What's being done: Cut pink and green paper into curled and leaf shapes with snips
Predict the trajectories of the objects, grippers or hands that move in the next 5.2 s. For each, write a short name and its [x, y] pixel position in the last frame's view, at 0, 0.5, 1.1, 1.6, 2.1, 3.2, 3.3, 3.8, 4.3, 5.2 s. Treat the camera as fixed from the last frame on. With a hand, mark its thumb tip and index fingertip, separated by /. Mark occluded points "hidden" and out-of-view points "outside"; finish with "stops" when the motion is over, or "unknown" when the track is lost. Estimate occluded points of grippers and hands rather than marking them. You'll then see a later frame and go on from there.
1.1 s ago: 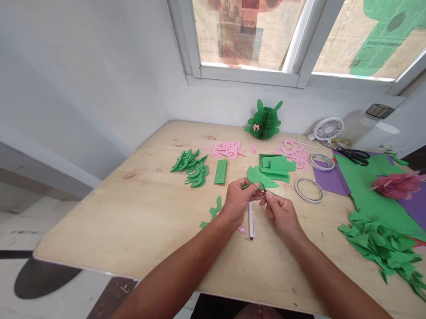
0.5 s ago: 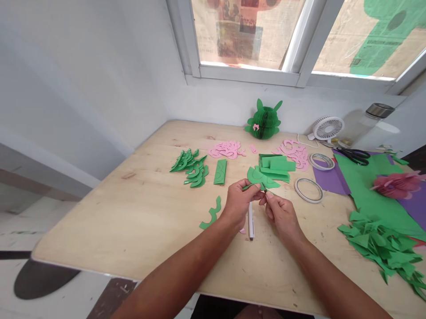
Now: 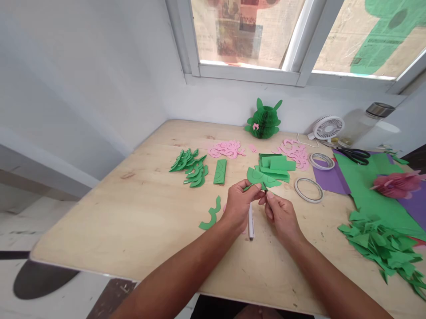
green paper cutout: [260, 179] [260, 179] [259, 178] [263, 182] [270, 184] [268, 196] [269, 199] [273, 196] [272, 195] [265, 194]
small thread snips: [266, 191] [266, 191] [265, 191] [286, 184] [290, 185] [282, 189] [282, 191] [287, 187] [286, 188] [280, 191]
left hand: [263, 186]/[258, 191] [264, 185]/[258, 190] [261, 184]/[255, 189] [262, 185]/[258, 187] [266, 193]/[261, 195] [268, 201]/[262, 201] [269, 203]/[262, 203] [263, 201]/[261, 199] [270, 196]/[265, 199] [267, 194]/[260, 197]
right hand: [268, 192]/[261, 206] [267, 192]/[262, 206] [266, 193]/[261, 207] [278, 187]/[275, 193] [279, 188]/[280, 193] [272, 194]/[273, 198] [271, 197]/[275, 200] [276, 191]/[283, 199] [275, 191]/[279, 198] [269, 195]/[271, 199]

